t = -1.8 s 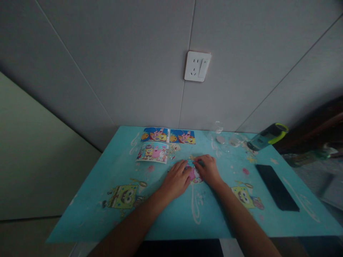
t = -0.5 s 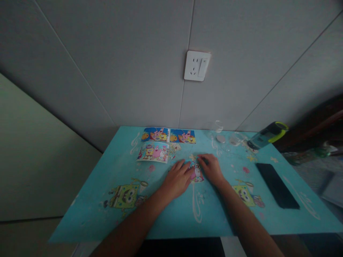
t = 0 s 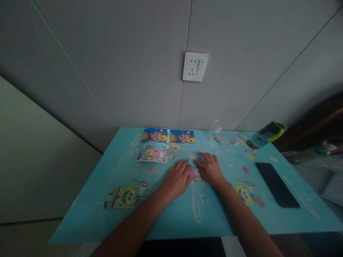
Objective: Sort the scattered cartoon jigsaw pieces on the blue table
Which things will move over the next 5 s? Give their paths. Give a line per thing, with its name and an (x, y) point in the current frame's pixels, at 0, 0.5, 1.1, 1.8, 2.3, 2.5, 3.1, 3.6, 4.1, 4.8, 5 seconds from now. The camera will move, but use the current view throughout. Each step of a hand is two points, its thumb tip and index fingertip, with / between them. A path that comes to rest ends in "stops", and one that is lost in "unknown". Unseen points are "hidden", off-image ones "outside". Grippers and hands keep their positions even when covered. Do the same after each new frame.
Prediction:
cartoon jigsaw puzzle: (187, 172) (187, 172) (187, 172) (187, 172) (187, 172) (187, 172) (184, 173) (184, 173) (184, 173) (181, 180) (180, 181)
left hand: (190, 177)/(193, 167) (191, 177)/(193, 167) (192, 179)/(200, 174) (191, 180)/(201, 175) (196, 182)/(198, 172) (197, 186)/(196, 173) (195, 181)/(194, 175) (193, 180)/(194, 177) (191, 178)/(192, 177) (192, 189)/(193, 187) (191, 191)/(192, 190)
right hand: (202, 166)/(193, 161) (206, 169)/(197, 165) (204, 170)/(198, 164) (203, 170)/(197, 163) (206, 170)/(200, 165) (204, 170)/(199, 164) (201, 183)/(198, 169) (200, 182)/(196, 177) (200, 181)/(196, 175) (196, 181)/(191, 176) (196, 180)/(190, 176)

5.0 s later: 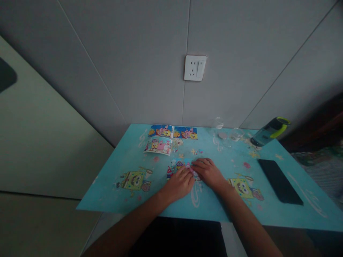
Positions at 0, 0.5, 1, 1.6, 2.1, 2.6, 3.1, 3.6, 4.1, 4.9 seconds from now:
left hand: (191, 180)/(192, 180) (187, 176)/(191, 174) (189, 184)/(191, 181) (191, 204)/(196, 189) (191, 211)/(198, 192) (190, 206)/(197, 190) (195, 196)/(198, 184) (206, 189)/(205, 174) (201, 179)/(199, 169) (194, 173)/(196, 165)
right hand: (196, 172)/(191, 168) (195, 173)/(190, 167) (196, 172)/(191, 167) (194, 177)/(188, 172) (194, 174)/(187, 169) (201, 168)/(198, 165) (202, 169)/(197, 165) (206, 168)/(199, 163) (206, 171)/(198, 167) (205, 171)/(198, 166)

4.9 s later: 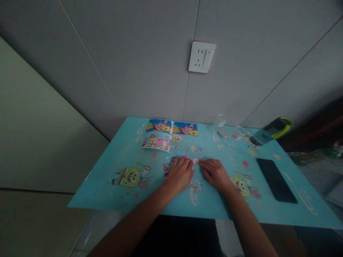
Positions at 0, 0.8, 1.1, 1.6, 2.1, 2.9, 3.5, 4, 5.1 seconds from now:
left hand: (194, 171)/(195, 163) (194, 167)/(193, 164) (194, 168)/(193, 165) (195, 168)/(193, 165) (193, 168)/(195, 163) (196, 168)/(196, 164) (196, 158)/(197, 157) (200, 167)/(205, 163) (201, 170)/(208, 163)
right hand: (205, 169)/(198, 164) (202, 164)/(198, 160) (202, 165)/(199, 160) (203, 166)/(200, 160) (205, 163)/(201, 159) (205, 163)/(200, 160) (205, 164)/(200, 158) (209, 163)/(202, 155) (207, 160)/(204, 156)

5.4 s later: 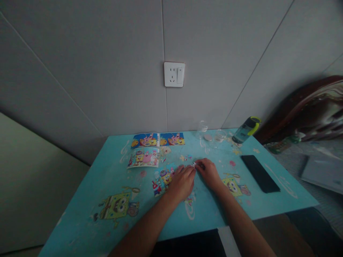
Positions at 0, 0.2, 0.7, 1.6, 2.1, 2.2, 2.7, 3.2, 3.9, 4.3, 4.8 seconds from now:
left hand: (192, 178)/(198, 170) (192, 178)/(198, 171) (189, 177)/(198, 173) (149, 191)/(155, 184) (174, 196)/(181, 190) (171, 198)/(178, 192) (163, 207)/(169, 199) (176, 184)/(180, 176) (179, 168)/(182, 166) (182, 165)/(187, 162) (157, 182)/(163, 175)
right hand: (197, 166)/(195, 164) (198, 164)/(197, 164) (201, 163)/(199, 162) (185, 183)/(182, 175) (191, 181)/(186, 178) (193, 180)/(187, 178) (185, 176)/(183, 176) (187, 177)/(185, 177) (193, 158)/(191, 158) (192, 159)/(191, 158) (191, 156)/(191, 155)

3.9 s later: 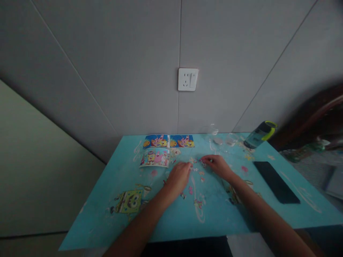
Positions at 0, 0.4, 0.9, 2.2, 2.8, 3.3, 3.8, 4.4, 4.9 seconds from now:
cartoon jigsaw puzzle: hidden hidden (175, 180) (170, 187) (167, 188) stops
left hand: (189, 170)/(192, 168) (192, 167)/(197, 164) (168, 182)/(173, 175) (171, 184)/(173, 177) (171, 184)/(172, 177) (169, 184)/(172, 178) stops
right hand: (203, 160)/(201, 160) (202, 162)/(200, 160) (201, 159)/(201, 158) (186, 171)/(186, 171) (187, 170)/(187, 169) (191, 167)/(189, 165) (189, 167)/(191, 166) (182, 182)/(180, 175) (192, 180)/(187, 177)

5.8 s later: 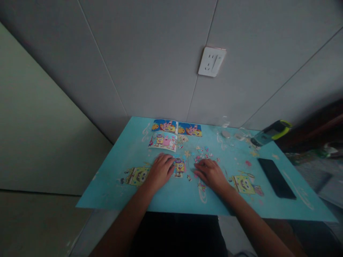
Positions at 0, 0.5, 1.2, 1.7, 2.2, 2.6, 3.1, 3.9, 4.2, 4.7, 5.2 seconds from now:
cartoon jigsaw puzzle: (179, 168) (179, 168) (179, 168) (179, 168) (179, 168) (179, 168) (180, 172) (183, 172) (184, 173) stops
left hand: (174, 166)/(178, 161) (174, 166)/(178, 161) (174, 166)/(178, 162) (175, 166)/(178, 158) (171, 160)/(176, 158) (167, 160)/(172, 156) (175, 165)/(178, 158) (182, 167)/(186, 157) stops
right hand: (197, 173)/(196, 167) (209, 172)/(202, 168) (209, 171)/(204, 165) (180, 166)/(181, 155) (184, 157)/(183, 156) (179, 163)/(179, 157) (184, 160)/(183, 160) (188, 161)/(186, 160) (188, 161)/(187, 161) (189, 161)/(188, 162) (192, 159)/(190, 158)

